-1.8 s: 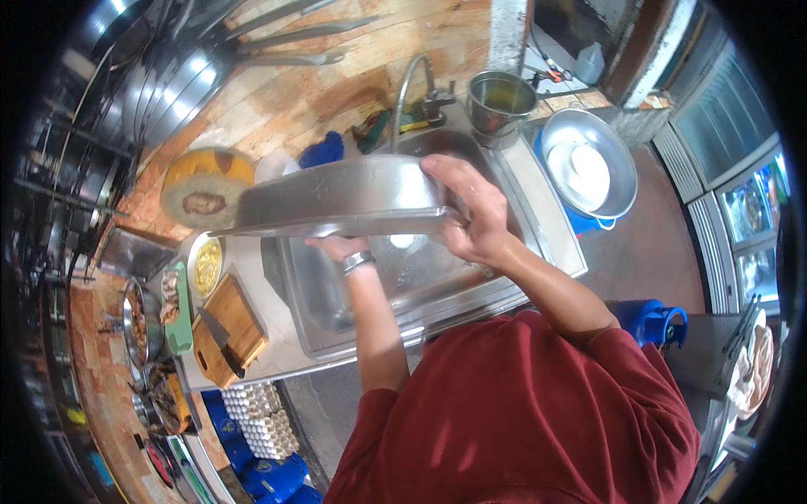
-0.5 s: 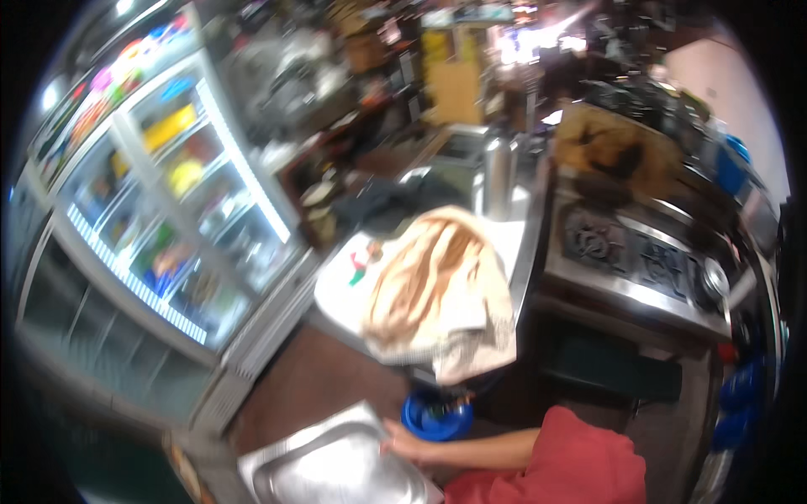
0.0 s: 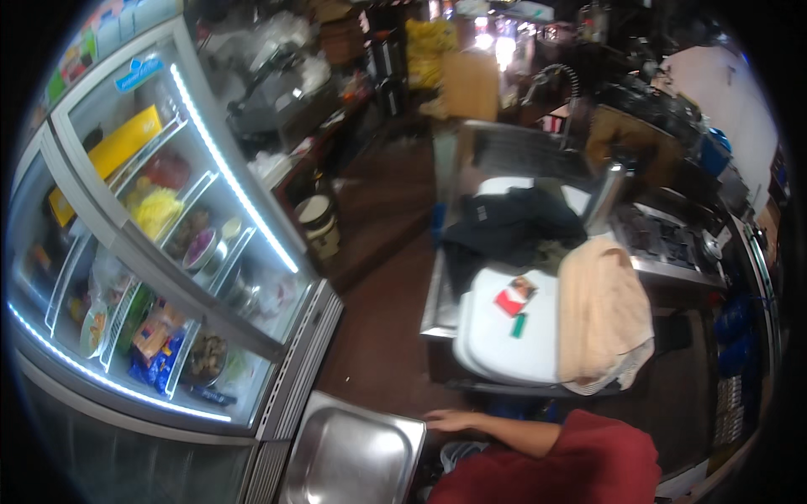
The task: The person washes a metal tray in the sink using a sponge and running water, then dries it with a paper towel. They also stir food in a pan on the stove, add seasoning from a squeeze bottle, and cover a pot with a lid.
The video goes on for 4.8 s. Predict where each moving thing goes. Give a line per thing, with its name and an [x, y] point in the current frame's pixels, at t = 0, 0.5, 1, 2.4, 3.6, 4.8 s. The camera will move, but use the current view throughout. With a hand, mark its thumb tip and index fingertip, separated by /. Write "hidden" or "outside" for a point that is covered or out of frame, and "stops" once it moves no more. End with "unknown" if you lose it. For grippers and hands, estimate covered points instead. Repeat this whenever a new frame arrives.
rectangular stainless steel tray: [353, 464] [327, 318] [348, 244] [343, 231] [333, 262] outside
white paper towel: hidden hidden hidden [287, 176] [346, 285] outside
left hand: [336, 466]/[339, 462] [309, 350]/[314, 349] [334, 258]/[340, 262] [327, 242]/[334, 245] [272, 282]/[288, 275] outside
right hand: [418, 433]/[419, 426] [393, 359]/[401, 361] [292, 167]/[293, 162] [273, 158]/[267, 158] [344, 299]/[346, 286] outside

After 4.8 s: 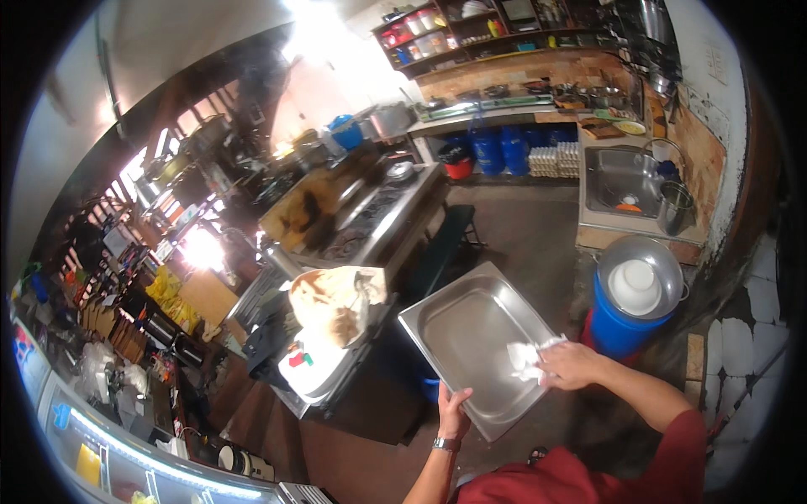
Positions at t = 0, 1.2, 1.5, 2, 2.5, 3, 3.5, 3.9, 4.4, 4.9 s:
rectangular stainless steel tray: [479, 349] [481, 185] [491, 173] [505, 161] [497, 145] [501, 131] [496, 135] [511, 134] [507, 129] [512, 124]
white paper towel: [530, 359] [477, 211] [507, 182] [509, 142] [498, 143] [477, 130] [516, 120] [492, 134] [506, 122] [508, 113]
left hand: [469, 388]/[458, 367] [473, 206]/[474, 206] [475, 183]/[479, 187] [491, 180]/[491, 177] [473, 148]/[478, 156] [483, 140]/[486, 142] [473, 137]/[479, 141] [486, 139]/[492, 142] [490, 128]/[496, 133] [495, 121]/[499, 127]
right hand: [542, 382]/[542, 364] [497, 232]/[486, 218] [524, 199]/[518, 188] [515, 149]/[514, 142] [501, 145]/[505, 143] [483, 131]/[484, 129] [517, 115]/[516, 119] [500, 129]/[497, 125] [511, 124]/[510, 125] [511, 124]/[511, 119]

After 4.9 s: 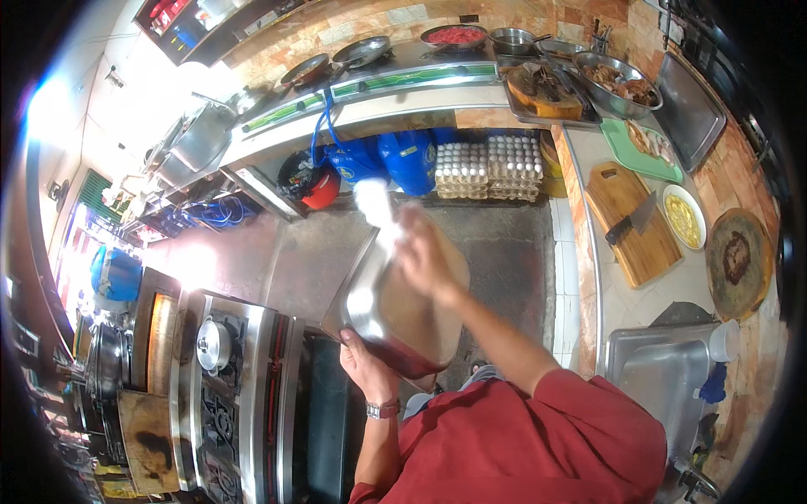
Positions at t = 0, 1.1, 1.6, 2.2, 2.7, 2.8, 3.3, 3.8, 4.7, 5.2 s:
rectangular stainless steel tray: [401, 302] [321, 215] [309, 230] [261, 214] [263, 207] [259, 205] [251, 237] [271, 217] [279, 204] [261, 216]
white paper towel: [378, 210] [354, 228] [310, 187] [285, 214] [300, 168] [297, 164] [291, 178] [284, 195] [265, 221] [261, 244]
left hand: [341, 331]/[355, 318] [288, 222]/[315, 213] [278, 221]/[289, 224] [236, 232]/[247, 227] [222, 227]/[230, 223] [217, 232]/[228, 226] [268, 242]/[278, 235] [296, 226]/[309, 226] [249, 250]/[266, 236] [242, 253]/[255, 243]
right hand: [394, 263]/[390, 237] [361, 257]/[351, 248] [317, 197]/[315, 202] [291, 219]/[283, 212] [299, 175]/[293, 181] [296, 170]/[290, 175] [284, 209]/[276, 217] [280, 192]/[273, 194] [264, 225]/[247, 216] [274, 243]/[273, 244]

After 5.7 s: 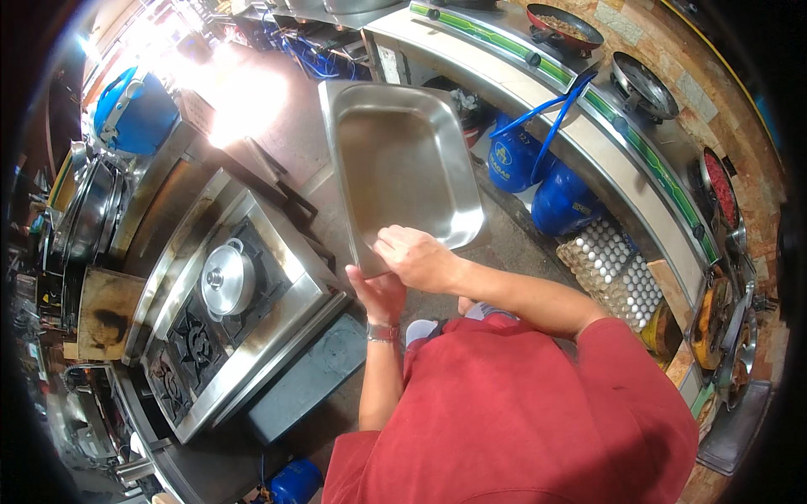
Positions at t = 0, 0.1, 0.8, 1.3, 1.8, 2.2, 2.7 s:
rectangular stainless steel tray: [398, 174] [405, 171] [397, 144] [359, 100] [279, 66] [241, 51] [220, 46]
white paper towel: [387, 202] [387, 195] [391, 155] [315, 131] [296, 45] [251, 40] hidden
left hand: [343, 268]/[369, 228] [358, 260]/[365, 232] [345, 190]/[350, 188] [343, 140]/[332, 133] [261, 90]/[254, 90] [229, 68]/[223, 72] [205, 60]/[208, 63]
right hand: [391, 260]/[390, 252] [387, 264]/[385, 254] [397, 174]/[389, 156] [321, 126]/[311, 126] [295, 42]/[293, 43] [255, 44]/[252, 42] [212, 56]/[209, 57]

